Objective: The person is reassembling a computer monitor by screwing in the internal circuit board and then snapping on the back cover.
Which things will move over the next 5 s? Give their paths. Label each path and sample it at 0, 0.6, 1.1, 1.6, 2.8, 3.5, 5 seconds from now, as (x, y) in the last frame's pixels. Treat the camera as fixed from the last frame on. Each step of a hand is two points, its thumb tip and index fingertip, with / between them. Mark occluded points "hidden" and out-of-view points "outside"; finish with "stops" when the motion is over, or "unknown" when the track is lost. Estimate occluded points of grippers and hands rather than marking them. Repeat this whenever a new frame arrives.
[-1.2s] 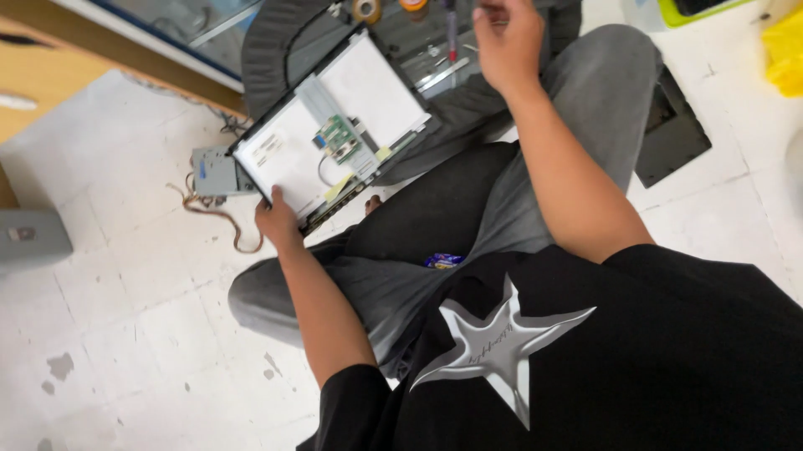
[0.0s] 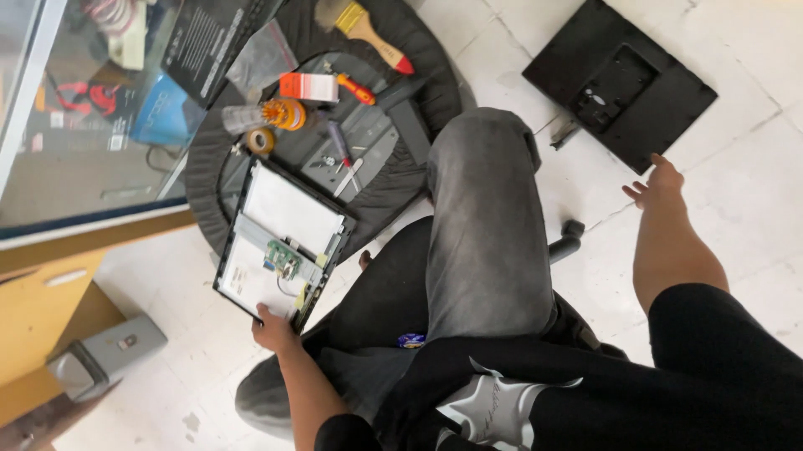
open monitor panel with circuit board: (284, 244) (260, 255) (205, 285) (205, 285) hidden hidden hidden
black monitor back cover: (619, 85) (662, 115) (502, 240) outside (105, 403) (195, 291) (216, 282)
left hand: (255, 307)/(259, 315) (227, 323)/(216, 335) (160, 380)/(152, 378) outside (102, 423)/(113, 395) (197, 340)/(208, 331) (214, 327)/(209, 327)
right hand: (652, 159)/(661, 166) (691, 168)/(703, 169) unknown

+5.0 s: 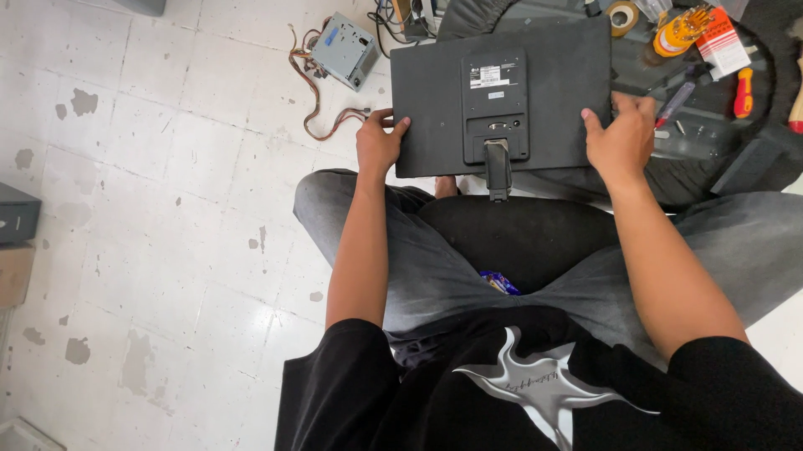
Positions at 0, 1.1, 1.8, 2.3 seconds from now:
left hand: (407, 120)/(390, 113) (424, 181)/(395, 125) (404, 113)/(400, 117) (406, 68)/(400, 83)
right hand: (586, 116)/(613, 99) (590, 110)/(614, 93) (594, 111)/(615, 93) (588, 112)/(615, 79)

